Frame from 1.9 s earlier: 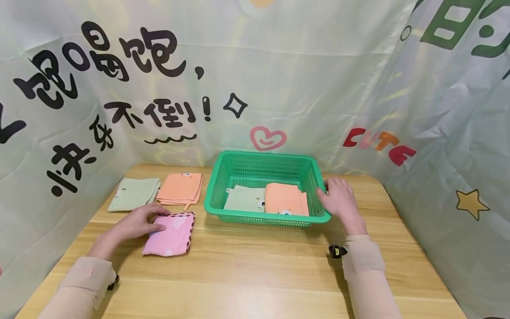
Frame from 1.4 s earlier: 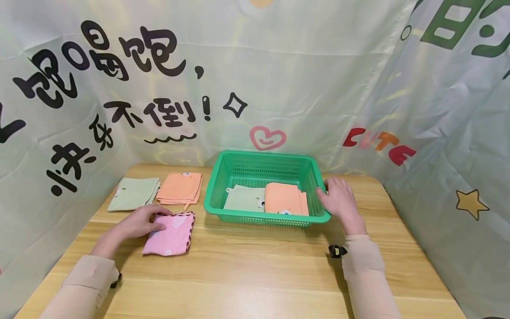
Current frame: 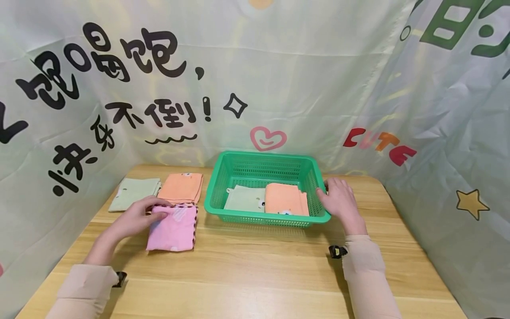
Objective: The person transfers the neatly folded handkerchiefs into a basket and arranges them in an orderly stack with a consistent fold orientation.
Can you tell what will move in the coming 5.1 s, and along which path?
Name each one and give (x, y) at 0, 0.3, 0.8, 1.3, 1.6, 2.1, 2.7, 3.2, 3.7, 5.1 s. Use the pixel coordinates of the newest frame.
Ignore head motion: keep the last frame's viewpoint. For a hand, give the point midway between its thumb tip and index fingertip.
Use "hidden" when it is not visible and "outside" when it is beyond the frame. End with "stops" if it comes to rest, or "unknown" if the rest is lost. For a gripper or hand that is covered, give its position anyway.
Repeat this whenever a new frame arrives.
pink handkerchief with striped edge: (173, 228) (171, 222) (168, 204) (179, 187) (193, 180) (215, 178) (235, 184) (245, 194) (246, 196) (240, 198)
left hand: (171, 211) (169, 206) (163, 189) (170, 171) (185, 164) (210, 163) (233, 170) (246, 179) (248, 184) (235, 174)

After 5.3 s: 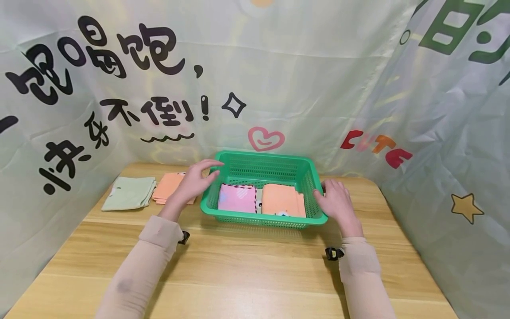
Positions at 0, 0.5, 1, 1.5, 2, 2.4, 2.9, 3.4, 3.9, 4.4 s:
orange folded handkerchief: (170, 186) (170, 186) (170, 186) (170, 186) (170, 186) (178, 188) (180, 188) (182, 189) (181, 186) (180, 180)
left hand: (225, 168) (195, 165) (173, 173) (166, 185) (167, 191) (169, 191) (170, 191) (170, 186) (169, 181) (169, 174)

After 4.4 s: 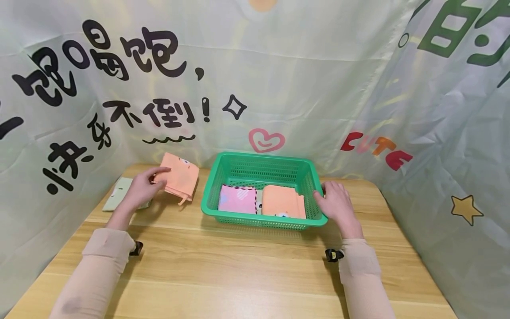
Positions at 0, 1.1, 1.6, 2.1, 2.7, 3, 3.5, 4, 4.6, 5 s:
orange folded handkerchief: (177, 175) (190, 156) (214, 165) (237, 180) (245, 188) (244, 190) (242, 193) (239, 195) stops
left hand: (170, 174) (180, 157) (205, 165) (233, 178) (244, 187) (244, 190) (236, 195) (232, 198) (230, 201) (227, 188)

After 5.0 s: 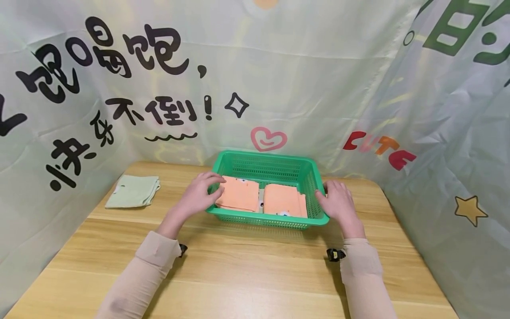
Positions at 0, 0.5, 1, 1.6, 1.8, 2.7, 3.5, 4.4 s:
left hand: (228, 186) (210, 174) (179, 171) (152, 174) (140, 175) (121, 187) (127, 199) (127, 200)

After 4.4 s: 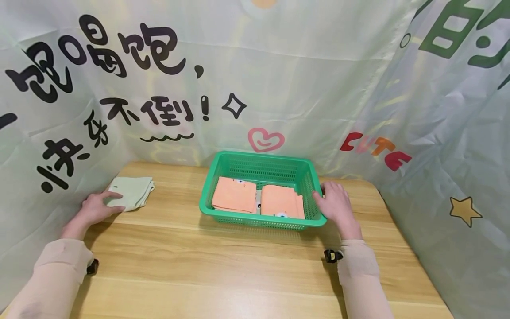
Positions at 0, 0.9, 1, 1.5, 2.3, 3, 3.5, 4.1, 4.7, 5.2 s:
pale green folded handkerchief: (130, 193) (135, 191) (135, 189) (141, 186) (151, 180) (163, 172) (173, 166) (195, 164) (221, 167) (246, 173)
left hand: (122, 202) (126, 198) (127, 197) (135, 192) (149, 185) (160, 177) (169, 172) (190, 171) (216, 174) (244, 179)

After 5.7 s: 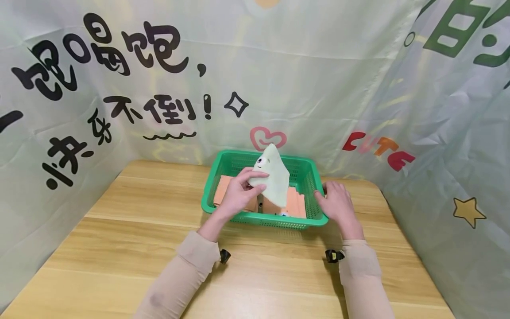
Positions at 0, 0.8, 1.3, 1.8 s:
pale green folded handkerchief: (271, 175) (296, 187) (289, 197) (285, 199)
left hand: (271, 181) (297, 190) (285, 201) (279, 207)

